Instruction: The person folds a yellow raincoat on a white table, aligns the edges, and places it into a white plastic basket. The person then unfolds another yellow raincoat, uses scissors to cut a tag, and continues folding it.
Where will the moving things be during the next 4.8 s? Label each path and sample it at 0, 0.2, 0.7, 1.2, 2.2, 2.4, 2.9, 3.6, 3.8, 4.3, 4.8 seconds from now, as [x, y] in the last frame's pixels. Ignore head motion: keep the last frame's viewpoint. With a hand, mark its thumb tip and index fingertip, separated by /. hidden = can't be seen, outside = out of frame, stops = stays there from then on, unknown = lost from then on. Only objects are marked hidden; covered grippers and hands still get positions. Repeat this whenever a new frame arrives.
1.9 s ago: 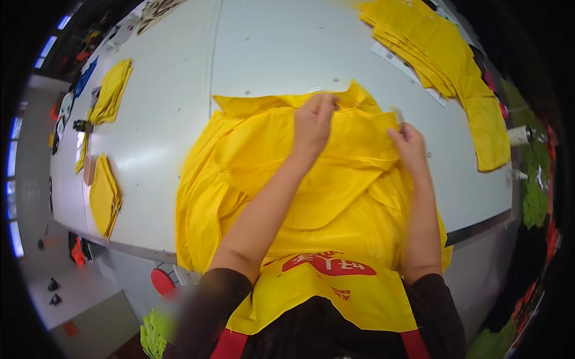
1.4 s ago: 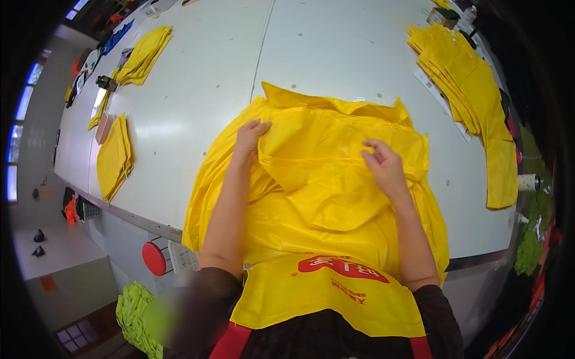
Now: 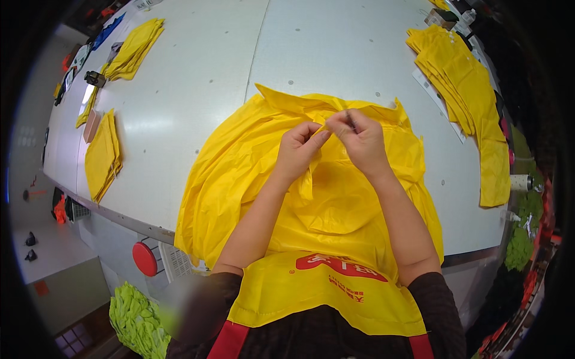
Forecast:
yellow raincoat: [313, 188] [312, 189] [322, 185] [326, 186] [330, 185] [331, 186] [334, 183] [326, 187] [322, 186] stops
small pink-handled scissors: [349, 120] [357, 111] [367, 128] [380, 117] [343, 144] [343, 143] [409, 167] [451, 188] stops
left hand: [326, 134]/[325, 134] [328, 136]/[325, 136] [327, 142]/[324, 136] [326, 141]/[326, 133] [322, 146]/[324, 133] [324, 145]/[326, 132] [297, 126]/[298, 118] [262, 159]/[242, 140] [259, 156]/[239, 143] [351, 199]/[356, 175] [324, 198]/[325, 178]
right hand: [334, 120]/[335, 123] [361, 118]/[351, 126] [344, 138]/[341, 136] [357, 122]/[355, 126] [343, 150]/[341, 167] [343, 147]/[342, 167] [402, 139]/[389, 146] [356, 200]/[372, 175] [344, 209]/[362, 185] [407, 175]/[420, 169] [351, 176]/[350, 155]

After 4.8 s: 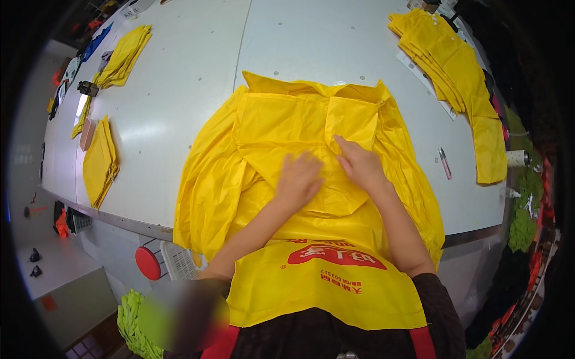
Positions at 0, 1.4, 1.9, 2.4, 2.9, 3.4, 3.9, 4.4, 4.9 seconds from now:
left hand: [317, 181]/[316, 161] [326, 159]/[322, 153] [304, 145]/[299, 141] [325, 179]/[324, 172] [330, 163]/[324, 157] [328, 155]/[321, 151] [330, 153]/[326, 146] [332, 148]/[329, 142] [331, 138]/[323, 132]
right hand: [342, 158]/[340, 136] [346, 201]/[344, 188] [344, 153]/[356, 143] [329, 176]/[329, 151] [336, 167]/[336, 160] [337, 162]/[339, 157] [338, 155]/[341, 152] [342, 131]/[343, 128] [340, 140]/[342, 134]

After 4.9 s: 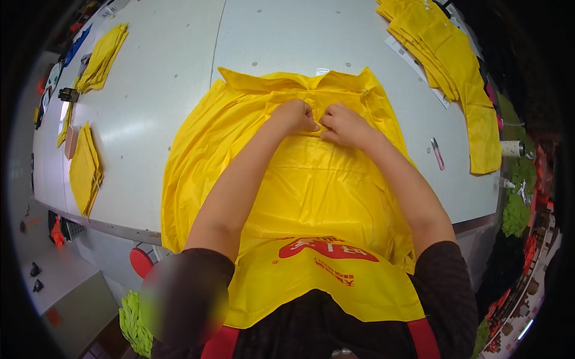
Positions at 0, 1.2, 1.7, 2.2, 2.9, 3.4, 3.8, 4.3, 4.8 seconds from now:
yellow raincoat: [296, 165] [290, 158] [281, 155] [278, 150] [273, 148] [272, 150] [273, 150] [289, 147] [298, 146]
left hand: [315, 130]/[306, 123] [316, 114]/[321, 101] [317, 97]/[321, 91] [327, 85]/[326, 84] [325, 87]/[319, 86] [327, 93]/[318, 81] stops
right hand: [325, 132]/[326, 126] [325, 103]/[325, 102] [321, 73]/[317, 67] [301, 66]/[296, 62] [276, 67]/[285, 66] [282, 64]/[279, 60] [284, 67]/[286, 66] [320, 65]/[318, 57] [341, 78]/[343, 76]

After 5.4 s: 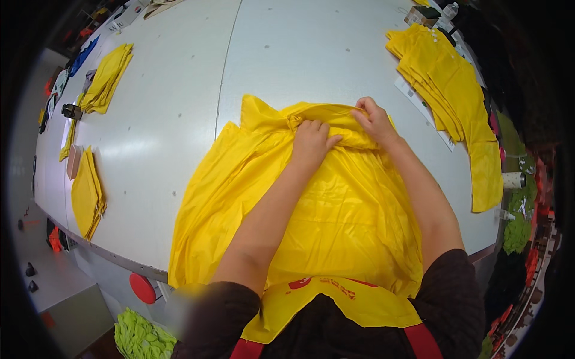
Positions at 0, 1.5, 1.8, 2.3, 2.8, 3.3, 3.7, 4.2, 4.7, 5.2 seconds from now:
yellow raincoat: [298, 196] [325, 197] [328, 196] [324, 198] [317, 200] [314, 203] [318, 203] [315, 202] [299, 208] [283, 219]
small pink-handled scissors: [441, 198] [441, 198] [441, 198] [441, 198] [441, 198] [441, 198] [441, 198] [441, 198] [440, 196] [386, 144]
left hand: [337, 138]/[326, 129] [371, 139]/[369, 131] [371, 142]/[370, 132] [377, 139]/[374, 134] [371, 132]/[367, 132] [373, 135]/[369, 134] [360, 131]/[354, 133] [258, 117]/[243, 108] [243, 160]/[237, 151] [249, 172]/[248, 166]
right hand: [355, 115]/[359, 108] [384, 140]/[382, 133] [385, 137]/[384, 135] [383, 138]/[381, 136] [387, 136]/[389, 136] [380, 141]/[384, 140] [388, 140]/[389, 137] [400, 143]/[402, 134] [439, 203]/[441, 203] [386, 151]/[377, 145]

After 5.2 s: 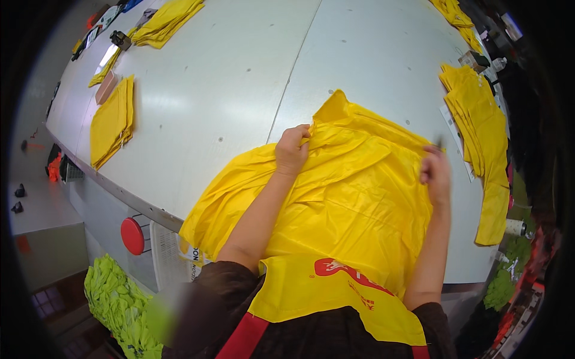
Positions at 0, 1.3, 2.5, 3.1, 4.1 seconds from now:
yellow raincoat: [323, 193] [320, 191] [323, 194] [323, 191] [384, 203]
small pink-handled scissors: [438, 148] [320, 117] [350, 85] [323, 111] [448, 225]
left hand: [304, 141]/[307, 134] [305, 140]/[305, 132] [313, 140]/[310, 135] [313, 136]/[306, 131] [428, 143]/[428, 131]
right hand: [430, 158]/[422, 152] [323, 125]/[331, 125] [333, 95]/[334, 101] [322, 121]/[332, 121] [433, 223]/[434, 229]

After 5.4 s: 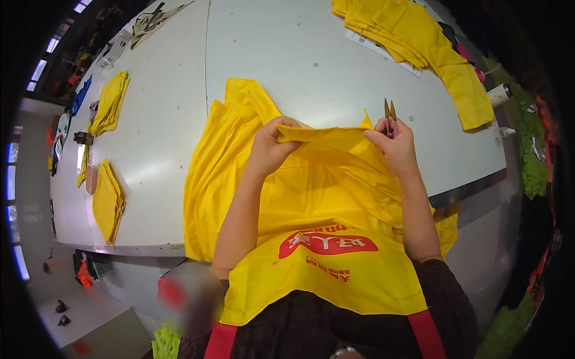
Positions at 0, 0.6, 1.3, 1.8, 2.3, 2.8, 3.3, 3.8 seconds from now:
yellow raincoat: [301, 180] [302, 187] [294, 188] [296, 211] [253, 126] [280, 139] [273, 140] [275, 151]
left hand: [302, 140]/[299, 133] [309, 132]/[311, 135] [207, 200]/[188, 187] [222, 250]/[218, 230] unknown
right hand: [367, 133]/[378, 133] [367, 141]/[372, 137] [398, 207]/[412, 191] [412, 233]/[409, 214] unknown

